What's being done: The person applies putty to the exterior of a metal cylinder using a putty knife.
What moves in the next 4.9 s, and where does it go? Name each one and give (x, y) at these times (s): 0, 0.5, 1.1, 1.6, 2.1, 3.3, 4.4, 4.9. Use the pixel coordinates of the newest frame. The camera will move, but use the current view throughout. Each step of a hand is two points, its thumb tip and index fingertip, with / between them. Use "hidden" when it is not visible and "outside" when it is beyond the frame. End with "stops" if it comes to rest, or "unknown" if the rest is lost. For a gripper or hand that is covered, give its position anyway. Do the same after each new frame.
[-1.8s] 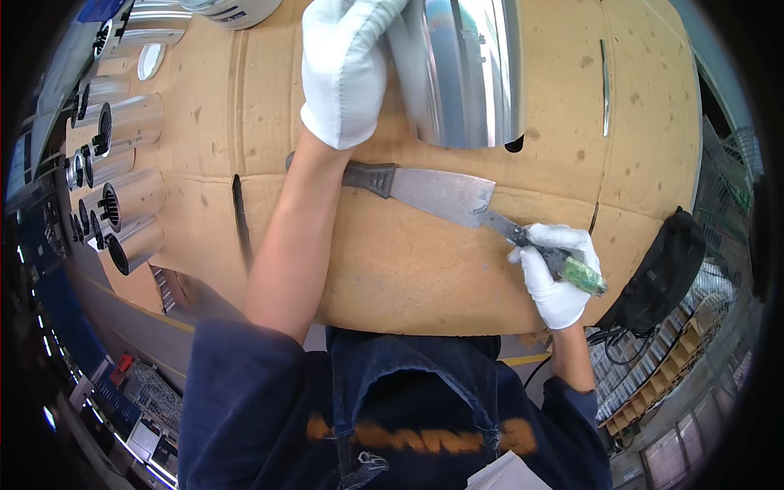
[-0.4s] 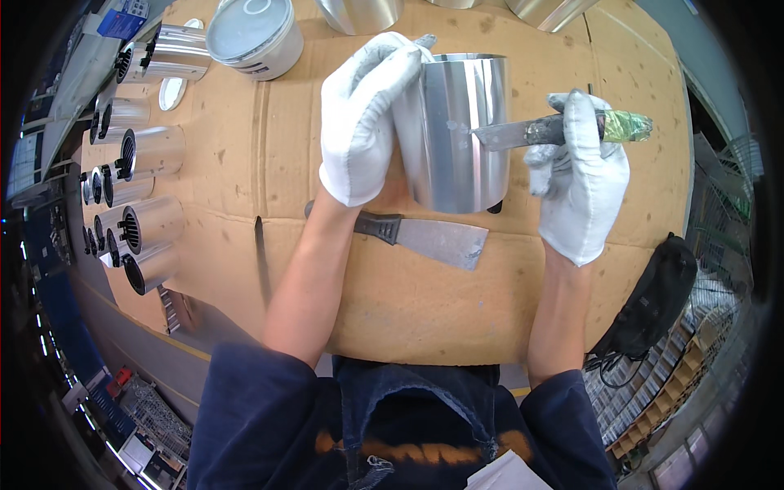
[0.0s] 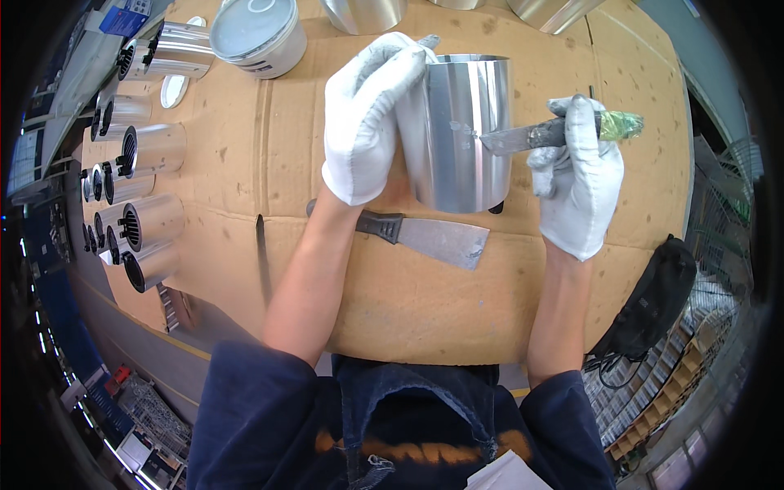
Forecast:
narrow putty knife with green-taped handle: (561, 132) (560, 132) (558, 132) (568, 128) (593, 121) (550, 120) (556, 124) (554, 102)
left hand: (391, 65)/(430, 70) (392, 65)/(432, 70) (399, 63)/(436, 71) (419, 65)/(434, 73) (391, 67)/(427, 79) (384, 66)/(424, 78) (384, 67)/(426, 72) (399, 68)/(430, 86)
right hand: (578, 105)/(555, 105) (582, 104)/(559, 105) (579, 102)/(556, 105) (593, 101)/(567, 100) (637, 119)/(586, 100) (575, 123)/(558, 104) (584, 124)/(566, 104) (589, 110)/(566, 87)

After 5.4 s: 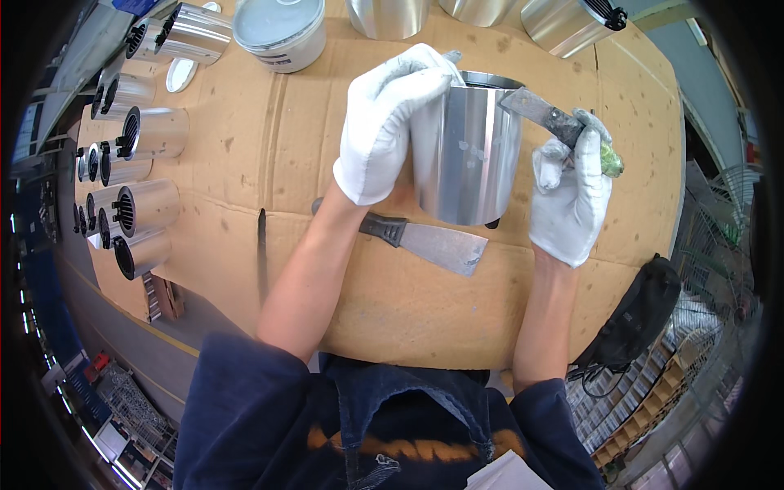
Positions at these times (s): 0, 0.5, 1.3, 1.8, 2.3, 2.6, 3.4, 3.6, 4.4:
narrow putty knife with green-taped handle: (564, 126) (561, 126) (584, 166) (563, 150) (564, 159) (558, 156) (559, 154) (555, 163) (582, 214)
left hand: (421, 78)/(447, 100) (423, 81)/(448, 100) (453, 76)/(462, 79) (453, 79)/(466, 76) (448, 80)/(463, 74) (449, 77)/(463, 73) (447, 73)/(460, 74) (447, 75)/(460, 75) (405, 72)/(426, 57)
right hand: (589, 135)/(575, 114) (587, 134)/(574, 112) (609, 174)/(600, 152) (586, 161)/(582, 138) (589, 169)/(581, 146) (584, 164)/(577, 142) (584, 166)/(575, 144) (577, 171)/(573, 150) (591, 228)/(596, 207)

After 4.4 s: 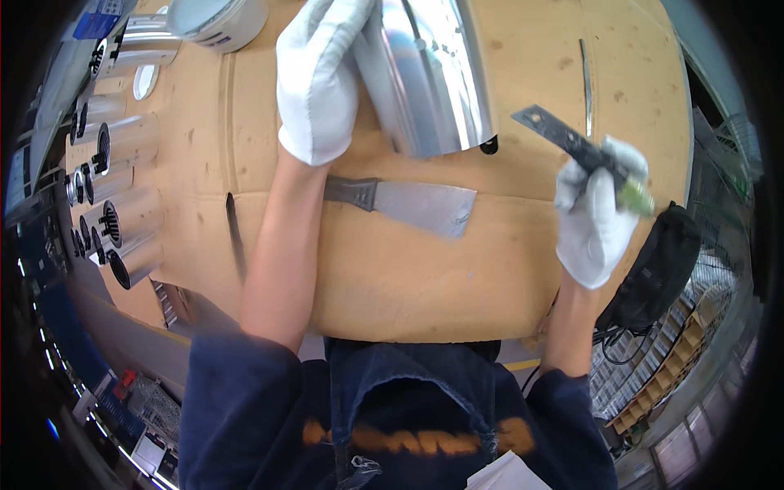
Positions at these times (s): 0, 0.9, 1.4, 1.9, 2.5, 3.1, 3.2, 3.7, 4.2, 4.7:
narrow putty knife with green-taped handle: (584, 152) (528, 245) (645, 150) (547, 96) (549, 96) (560, 102) (555, 101) stops
left hand: (341, 17)/outside outside (341, 4)/outside outside outside outside/(400, 4) outside/(402, 6) outside/(400, 10) (398, 1)/(410, 7) (401, 2)/(411, 10)
right hand: (597, 169)/(600, 144) (520, 253)/(530, 232) (663, 151)/(638, 124) (582, 73)/(548, 68) (576, 74)/(546, 67) (595, 72)/(565, 65) (588, 72)/(560, 65) (581, 71)/(559, 63) (582, 73)/(561, 68) (581, 74)/(563, 69)

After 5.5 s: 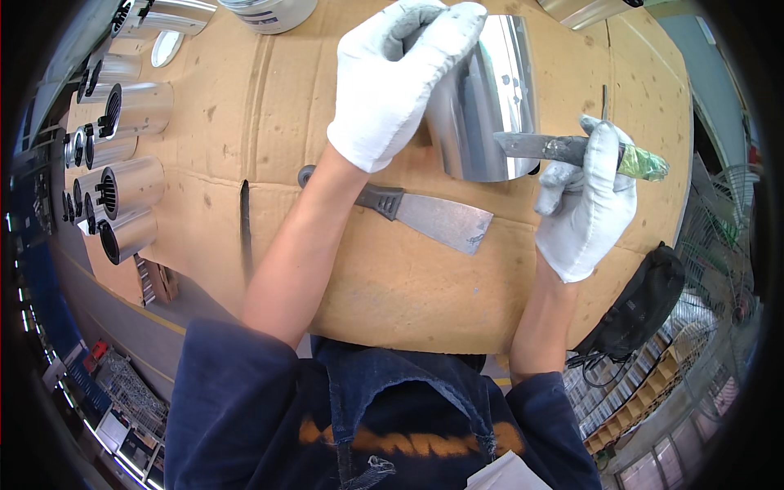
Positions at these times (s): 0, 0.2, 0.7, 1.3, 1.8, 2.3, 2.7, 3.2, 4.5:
narrow putty knife with green-taped handle: (581, 151) (581, 150) (607, 129) (575, 118) (577, 120) (563, 264) (542, 263) (582, 241) (579, 115)
left hand: (462, 27)/(467, 37) (460, 26)/(466, 34) (440, 30)/(449, 20) (456, 35)/(468, 23) (451, 31)/(462, 22) (460, 22)/(468, 32) (451, 21)/(459, 34) (455, 22)/(463, 32) (464, 30)/(472, 36)
right hand: (604, 132)/(587, 125) (608, 135)/(587, 126) (650, 160)/(628, 118) (593, 132)/(590, 105) (607, 137)/(601, 109) (572, 260)/(571, 245) (540, 267)/(546, 249) (603, 247)/(600, 221) (614, 106)/(582, 87)

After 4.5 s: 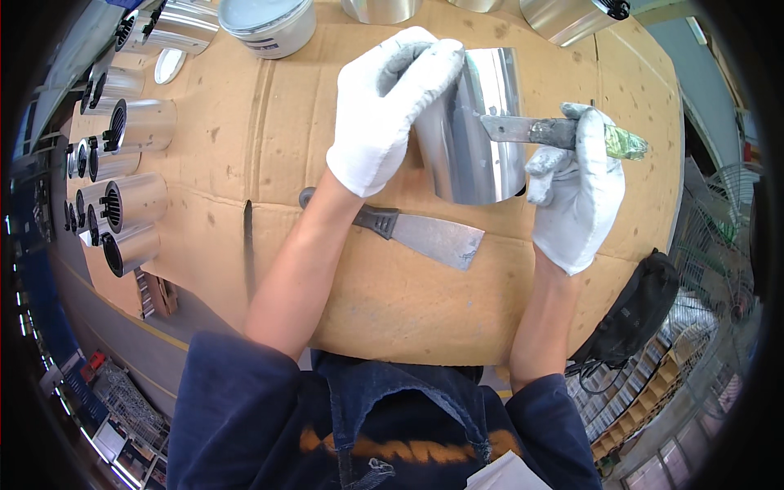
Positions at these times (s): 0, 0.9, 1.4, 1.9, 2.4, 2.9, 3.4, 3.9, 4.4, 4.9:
narrow putty knife with green-taped handle: (564, 134) (575, 135) (562, 132) (575, 141) (566, 146) (587, 150) (614, 153) (565, 165) (561, 156) (560, 156)
right hand: (597, 123)/(566, 106) (604, 127)/(576, 111) (597, 121)/(566, 106) (611, 134)/(580, 118) (596, 135)/(572, 121) (617, 144)/(596, 124) (628, 176)/(618, 140) (598, 177)/(582, 148) (587, 166)/(571, 139) (585, 166)/(572, 140)

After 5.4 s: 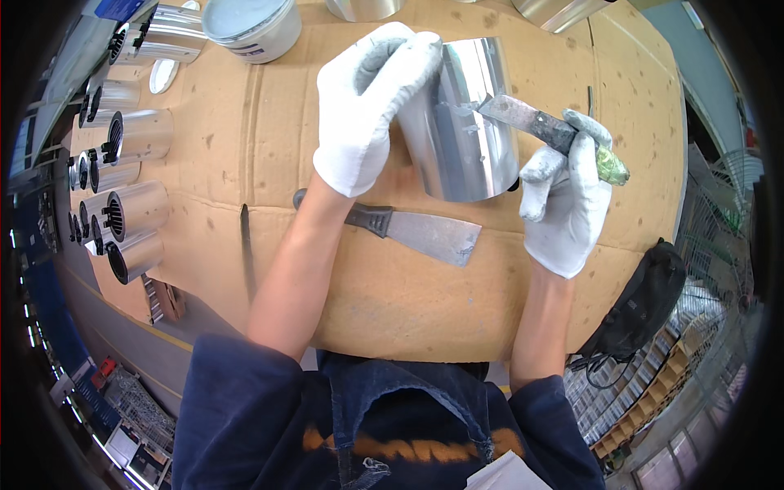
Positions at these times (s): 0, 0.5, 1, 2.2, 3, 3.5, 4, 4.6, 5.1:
narrow putty knife with green-taped handle: (555, 132) (557, 134) (560, 138) (562, 144) (574, 251) (531, 275) (556, 260) (581, 133) (570, 133)
left hand: (430, 56)/(440, 51) (430, 55)/(440, 50) (430, 54)/(441, 52) (445, 56)/(453, 58) (432, 46)/(439, 53) (426, 46)/(436, 47) (431, 50)/(440, 57) (449, 54)/(456, 49) (447, 55)/(454, 46)
right hand: (589, 145)/(568, 117) (587, 144)/(566, 115) (590, 147)/(570, 120) (588, 151)/(572, 125) (598, 247)/(581, 228) (532, 277)/(529, 259) (567, 264)/(564, 237) (628, 123)/(582, 106) (603, 117)/(569, 107)

